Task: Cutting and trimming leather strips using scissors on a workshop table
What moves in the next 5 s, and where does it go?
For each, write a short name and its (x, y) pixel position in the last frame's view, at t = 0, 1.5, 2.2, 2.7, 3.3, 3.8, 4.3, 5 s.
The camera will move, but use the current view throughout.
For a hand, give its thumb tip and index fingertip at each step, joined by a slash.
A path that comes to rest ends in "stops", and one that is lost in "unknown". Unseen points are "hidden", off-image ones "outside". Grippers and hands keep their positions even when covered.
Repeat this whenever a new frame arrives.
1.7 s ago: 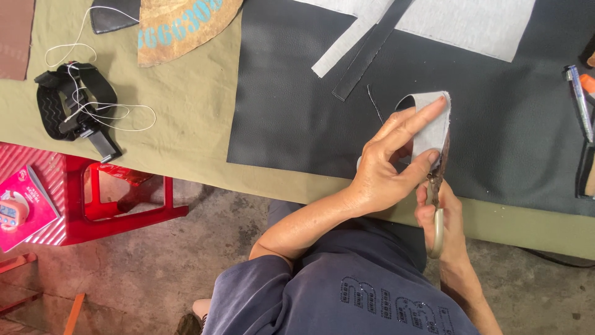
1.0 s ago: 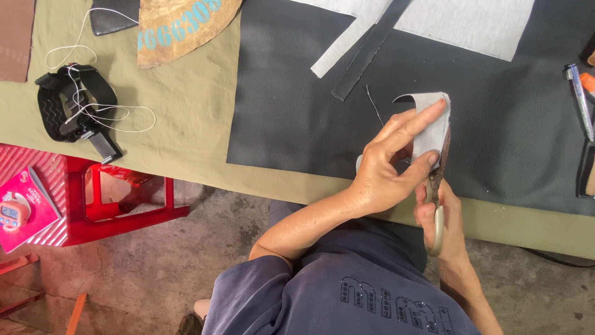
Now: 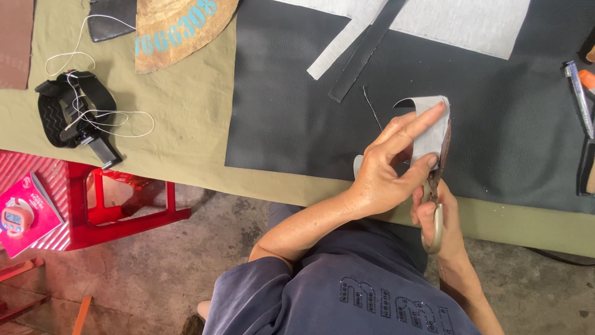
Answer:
leather strip with white backing and a thin trimmed sliver: (430, 136) (426, 125) (419, 122) (418, 126) (423, 129) (427, 133) (429, 138) (432, 143)
left hand: (432, 154)/(437, 107) (431, 145)/(432, 95) (419, 142)/(418, 92) (420, 144)/(417, 92) (424, 149)/(423, 96) (427, 153)/(428, 100) (429, 156)/(431, 105) (431, 160)/(437, 110)
right hand: (426, 203)/(412, 202) (400, 208)/(407, 184) (427, 238)/(405, 200) (422, 229)/(413, 208) (422, 217)/(413, 209) (425, 216)/(415, 210) (424, 220)/(413, 207) (427, 218)/(415, 203)

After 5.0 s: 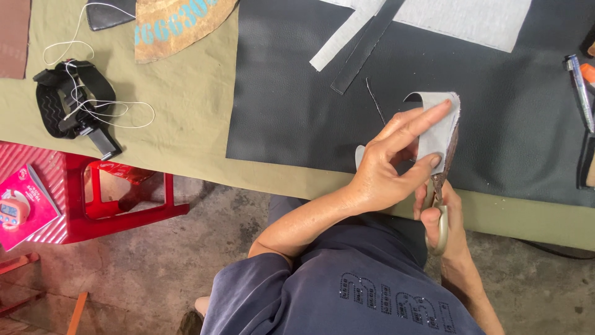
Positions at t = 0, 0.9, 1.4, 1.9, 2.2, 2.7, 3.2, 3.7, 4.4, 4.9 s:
leather strip with white backing and a thin trimmed sliver: (435, 138) (437, 136) (435, 135) (431, 134) (430, 120) (427, 121) (431, 124) (430, 126) stops
left hand: (434, 155)/(441, 105) (438, 153)/(442, 104) (434, 154)/(439, 104) (432, 153)/(437, 103) (432, 143)/(439, 88) (429, 142)/(431, 85) (431, 146)/(436, 90) (433, 148)/(436, 92) stops
right hand: (428, 213)/(416, 199) (431, 198)/(418, 205) (428, 203)/(415, 196) (427, 198)/(414, 199) (425, 205)/(410, 193) (422, 201)/(413, 193) (422, 208)/(411, 191) (428, 205)/(414, 200) (426, 200)/(411, 197) (426, 198)/(416, 197)

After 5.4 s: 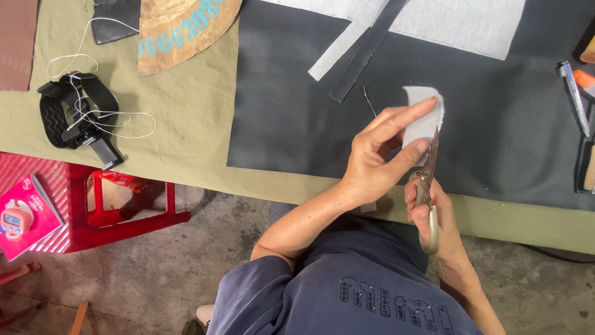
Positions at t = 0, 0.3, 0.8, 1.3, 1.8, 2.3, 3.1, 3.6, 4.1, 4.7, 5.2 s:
large metal scissors with pale handles: (425, 181) (429, 182) (431, 182) (429, 179) (423, 174) (492, 146) (485, 135) stops
leather strip with white backing and a thin trimmed sliver: (420, 128) (426, 131) (426, 129) (424, 129) (409, 115) (359, 152) (362, 140) (383, 129) (400, 140) (409, 146) (410, 146)
left hand: (425, 143)/(427, 101) (431, 148)/(426, 99) (431, 150)/(422, 101) (428, 151)/(418, 104) (415, 136)/(400, 90) (354, 110)/(348, 84) (304, 98)/(297, 79) (298, 121)/(292, 99) (311, 125)/(310, 103) (327, 128)/(321, 107) (332, 126)/(328, 105)
right hand: (418, 205)/(406, 198) (421, 210)/(407, 196) (425, 201)/(411, 203) (418, 204)/(406, 196) (418, 204)/(403, 190) (479, 169)/(509, 158) (391, 176)/(398, 179) (476, 139)/(473, 142) unknown

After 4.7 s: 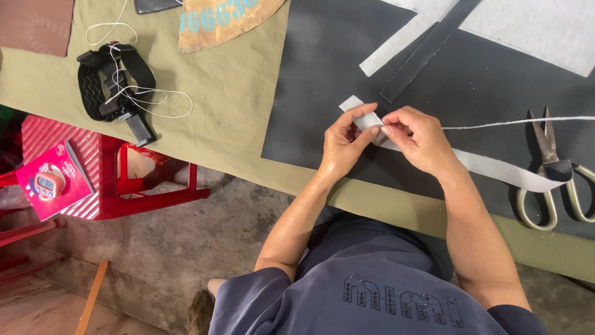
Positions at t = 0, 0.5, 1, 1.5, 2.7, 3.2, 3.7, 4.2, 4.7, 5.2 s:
leather strip with white backing and a thin trimmed sliver: (465, 160) (473, 161) (493, 185) (511, 194) (535, 184) stops
black leather strip with white backing: (453, 20) (453, 20) (453, 20) (453, 20) (453, 20) (477, 30) (447, 98) (428, 107) (431, 108) (434, 110)
left hand: (375, 130)/(371, 106) (380, 128)/(380, 105) (379, 127)/(377, 115) (379, 126)/(377, 120) (344, 100)/(338, 81) (422, 119)/(440, 106) (331, 98)/(338, 94) (315, 90)/(312, 67) (529, 113)/(535, 96) (545, 122)/(558, 113)
right hand: (386, 128)/(382, 125) (391, 125)/(386, 121) (385, 124)/(385, 121) (394, 123)/(394, 117) (546, 165)/(575, 164) (454, 112)/(447, 90) (516, 121)/(539, 99) (546, 131)/(554, 122) (568, 184)/(586, 177) (533, 197)/(573, 190)

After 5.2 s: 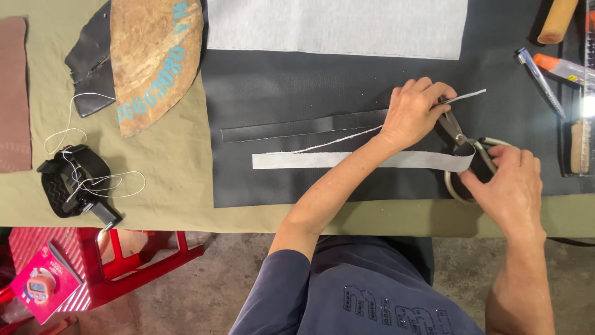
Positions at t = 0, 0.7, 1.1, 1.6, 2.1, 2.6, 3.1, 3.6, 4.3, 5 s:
large metal scissors with pale handles: (462, 140) (523, 190) (542, 214) (457, 223) (454, 221) (451, 221) (450, 217) (450, 220) (531, 166) (529, 159)
black leather strip with white backing: (353, 122) (352, 142) (354, 148) (353, 170) (354, 169) (355, 170) (355, 169) (356, 171) (320, 151) (391, 110)
left hand: (444, 106)/(450, 96) (429, 131)/(438, 131) (430, 157)/(432, 166) (432, 190)/(428, 203) (429, 187)/(429, 198) (429, 187)/(427, 198) (429, 191)/(430, 201) (429, 190)/(426, 202) (438, 110)/(437, 119) (386, 123)/(392, 100)
right hand: (464, 172)/(495, 156) (507, 213)/(541, 212) (508, 226)/(528, 226) (460, 252)/(446, 241) (445, 234)/(452, 246) (447, 242)/(446, 240) (442, 227)/(447, 239) (455, 245)/(436, 233) (512, 183)/(536, 188) (514, 178)/(546, 173)

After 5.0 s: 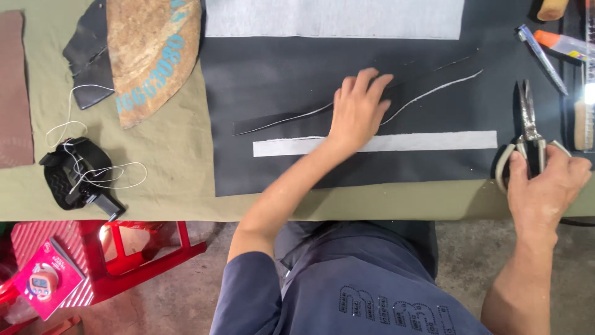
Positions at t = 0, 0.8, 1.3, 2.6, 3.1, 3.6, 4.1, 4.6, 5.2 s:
large metal scissors with pale handles: (531, 137) (499, 139) (499, 139) (499, 139) (499, 139) (499, 139) (499, 139) (513, 148) (512, 176)
leather strip with white backing and a thin trimmed sliver: (377, 143) (377, 143) (377, 143) (377, 143) (377, 143) (377, 143) (372, 146) (353, 141) (350, 134)
black leather strip with white backing: (390, 90) (366, 94) (335, 99) (347, 99) stops
left hand: (386, 104)/(391, 80) (282, 136)/(276, 118) (260, 135)/(262, 115) (343, 136)/(356, 115) (346, 137)/(352, 114) (263, 156)/(254, 138) (267, 157)/(267, 147) (248, 148)/(249, 146) (274, 133)/(250, 115)
right hand: (516, 157)/(549, 149) (395, 107)/(403, 92) (404, 90)/(417, 75) (367, 120)/(364, 107) (435, 90)/(438, 86) (462, 140)/(460, 128) (466, 152)/(477, 139) (519, 164)/(545, 155) (531, 176)/(527, 193)

